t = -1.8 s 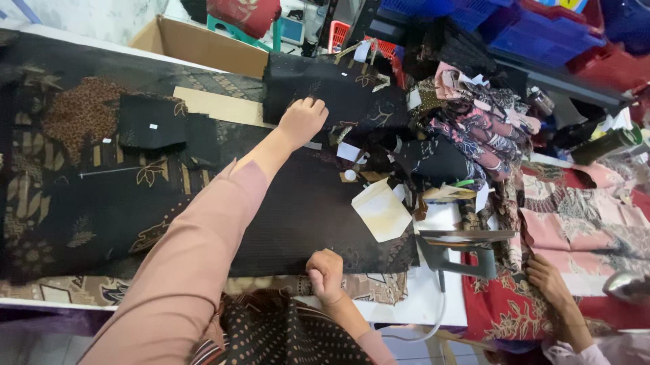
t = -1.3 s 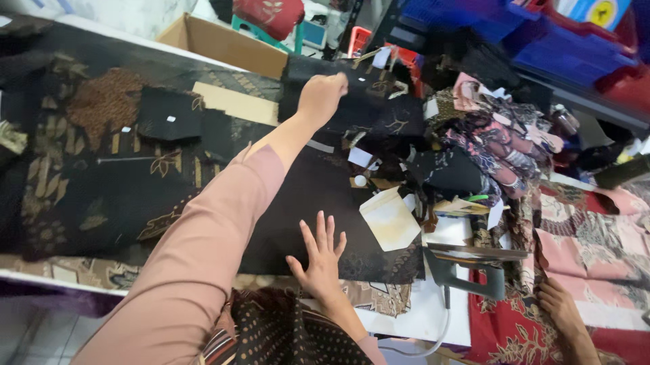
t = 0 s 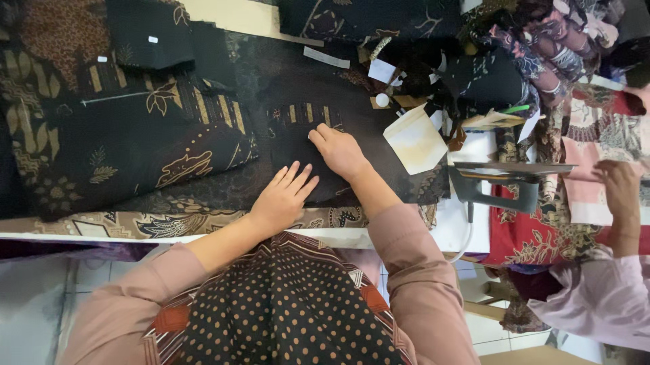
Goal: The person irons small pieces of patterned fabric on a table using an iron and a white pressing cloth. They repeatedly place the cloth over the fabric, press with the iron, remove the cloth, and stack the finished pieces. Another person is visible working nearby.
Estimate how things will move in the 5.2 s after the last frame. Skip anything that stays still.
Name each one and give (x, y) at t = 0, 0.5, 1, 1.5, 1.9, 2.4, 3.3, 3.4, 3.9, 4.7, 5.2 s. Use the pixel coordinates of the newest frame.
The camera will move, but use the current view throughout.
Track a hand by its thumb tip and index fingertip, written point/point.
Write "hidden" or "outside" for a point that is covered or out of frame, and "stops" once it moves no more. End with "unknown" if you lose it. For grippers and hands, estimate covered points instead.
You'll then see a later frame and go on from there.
small black batik pocket piece: (306, 145) (300, 148) (305, 145) (310, 80) (331, 115) (339, 130) (339, 130) (339, 130) (339, 130) (285, 111) (282, 101)
cream pocket-shaped pressing template: (415, 140) (415, 140) (415, 140) (415, 140) (415, 140) (415, 140) (396, 168) (402, 155) (315, 167) (303, 167) (304, 166)
small white label sticker: (313, 132) (314, 130) (316, 157) hidden hidden hidden hidden hidden hidden hidden hidden
left hand: (300, 203)/(315, 177) (300, 204)/(314, 178) (307, 193)/(316, 172) (290, 126)/(304, 118) (349, 201)/(353, 181) (341, 204)/(356, 189) (310, 207)/(323, 173) (306, 204)/(321, 170) (287, 176)/(288, 166) (300, 191)/(307, 163) (300, 190)/(307, 163)
right hand: (317, 144)/(313, 136) (318, 132)/(319, 128) (333, 169)/(330, 159) (336, 140)/(339, 114) (310, 159)/(310, 131) (310, 180)/(302, 149) (395, 203)/(392, 183) (404, 192)/(402, 174) (299, 216)/(302, 186) (307, 206)/(311, 186) (306, 208)/(312, 188)

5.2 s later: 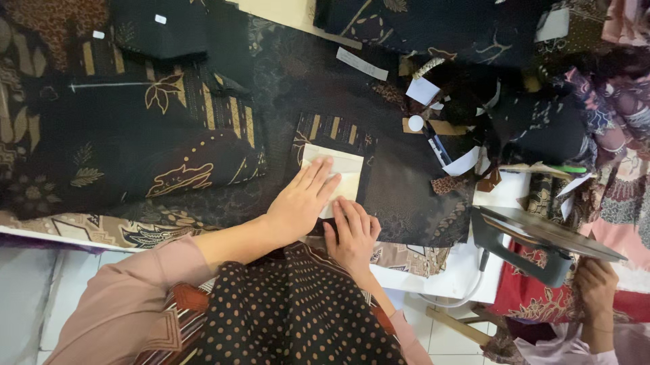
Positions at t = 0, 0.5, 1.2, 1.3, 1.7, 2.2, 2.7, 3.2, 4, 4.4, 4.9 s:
small black batik pocket piece: (336, 143) (343, 128) (366, 123) (362, 123) (356, 128) (358, 135) (355, 146) (344, 149) (334, 143) (312, 145) (319, 144)
cream pocket-shaped pressing template: (333, 179) (336, 168) (349, 166) (346, 165) (344, 169) (346, 172) (343, 178) (336, 180) (331, 177) (316, 179) (321, 180)
right hand: (327, 222)/(338, 202) (329, 223)/(336, 203) (332, 222)/(338, 202) (331, 223)/(337, 203) (332, 223)/(338, 203) (359, 228)/(355, 205) (357, 229)/(353, 205) (358, 228)/(352, 205) (360, 227)/(353, 207) (354, 228)/(347, 205) (353, 227)/(347, 204)

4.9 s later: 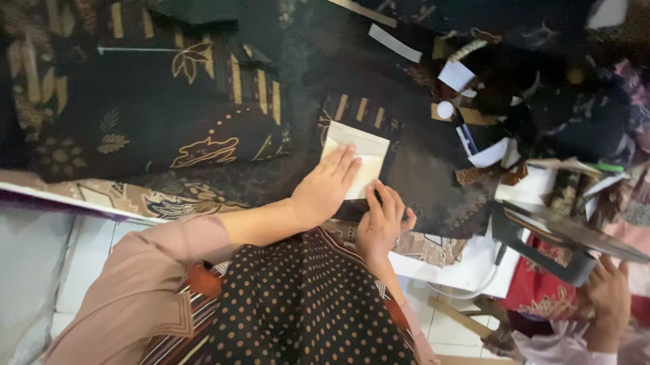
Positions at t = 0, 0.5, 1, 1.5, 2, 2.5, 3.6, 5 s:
small black batik pocket piece: (360, 122) (362, 123) (362, 121) (374, 102) (398, 103) (388, 144) (373, 141) (378, 141)
cream pocket-shaped pressing template: (353, 160) (353, 161) (352, 159) (359, 148) (364, 137) (365, 145) (369, 141) (375, 150)
grey electric iron: (554, 240) (554, 240) (554, 240) (554, 240) (554, 240) (554, 240) (452, 150) (426, 138)
left hand: (345, 187)/(356, 158) (344, 185)/(357, 156) (344, 183)/(358, 155) (360, 174)/(371, 151) (365, 167)/(386, 131) (359, 172)/(386, 119) (363, 168)/(388, 123) (366, 108)/(371, 102)
right hand: (373, 212)/(369, 188) (373, 212)/(371, 187) (374, 210)/(371, 187) (378, 203)/(375, 181) (397, 107)/(409, 92) (391, 127)/(391, 114) (431, 94)/(463, 101) (404, 96)/(426, 93)

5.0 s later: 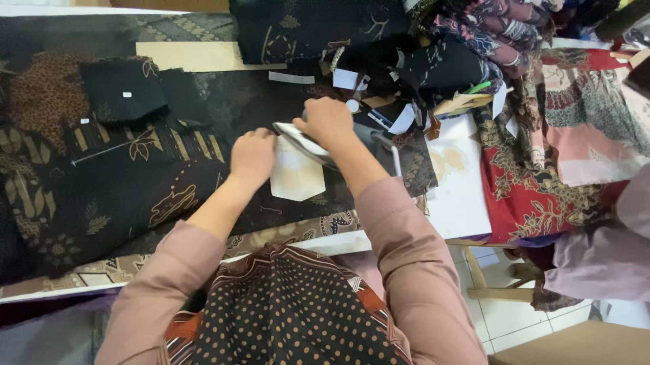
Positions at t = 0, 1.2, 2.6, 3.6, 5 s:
cream pocket-shaped pressing template: (298, 170) (294, 167) (289, 174) (287, 178) (281, 158)
grey electric iron: (330, 145) (468, 129) (475, 152) stops
left hand: (273, 143)/(276, 137) (286, 178)/(266, 142) (285, 189)/(284, 177) (281, 156)/(281, 151) (287, 179)/(298, 157)
right hand: (295, 123)/(312, 115) (481, 110)/(487, 121) (288, 151)/(285, 145) (305, 165)/(303, 155) (320, 169)/(324, 163)

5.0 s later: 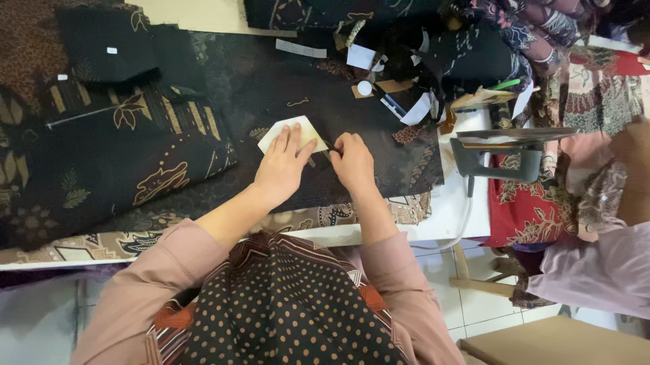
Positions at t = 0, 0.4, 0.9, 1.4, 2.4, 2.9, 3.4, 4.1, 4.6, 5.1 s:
small black batik pocket piece: (310, 154) (311, 155) (311, 153) (311, 153) (300, 161) (293, 161) (292, 160) (302, 136) (296, 139) (296, 142)
cream pocket-shaped pressing template: (294, 139) (286, 138) (282, 137) (281, 135) (291, 151) (281, 148) (282, 150) (301, 127) (288, 132) (288, 132)
grey electric iron: (506, 152) (506, 152) (506, 152) (462, 133) (358, 162) (339, 154) (345, 162) (333, 118) (330, 125) (333, 126)
left hand: (298, 162)/(312, 139) (302, 163)/(318, 131) (304, 165)/(318, 140) (304, 164)/(316, 140) (290, 121)/(302, 105) (276, 112)/(265, 104) (296, 113)/(294, 109) (297, 131)/(291, 124) (266, 103)/(265, 101) (275, 105)/(273, 103)
right hand: (333, 153)/(338, 147) (330, 164)/(326, 154) (444, 152)/(485, 151) (465, 131)/(481, 133) (326, 134)/(349, 134) (310, 114)/(330, 114) (314, 131)/(335, 129) (306, 79)/(332, 77) (300, 98)/(328, 91) (302, 104)/(326, 97)

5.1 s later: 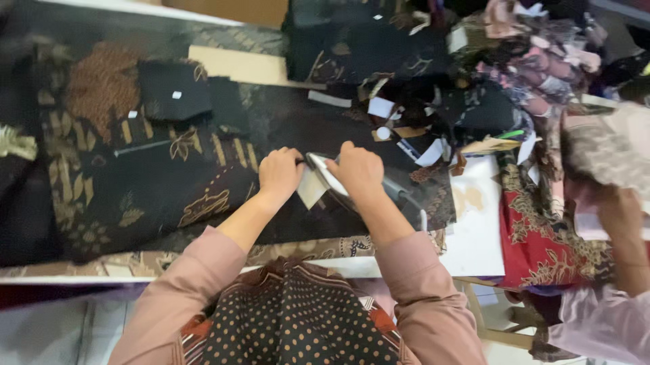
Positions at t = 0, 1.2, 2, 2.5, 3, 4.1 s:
small black batik pocket piece: (318, 197) (318, 208) (321, 210) (321, 210) (322, 207) (321, 202)
cream pocket-shaped pressing template: (311, 187) (311, 200) (317, 198) (317, 198) (315, 197) (311, 198)
grey electric iron: (353, 185) (343, 182) (392, 217) (509, 201) (502, 202) (502, 202)
left hand: (301, 164)/(299, 161) (299, 198)/(300, 185) (290, 207)/(299, 192) (289, 210)/(294, 196) (288, 212)/(294, 195) (298, 225)/(303, 218)
right hand: (326, 164)/(347, 158) (307, 174)/(324, 163) (359, 201)/(379, 193) (547, 207)/(537, 207) (325, 238)/(316, 220) (336, 199)/(332, 179)

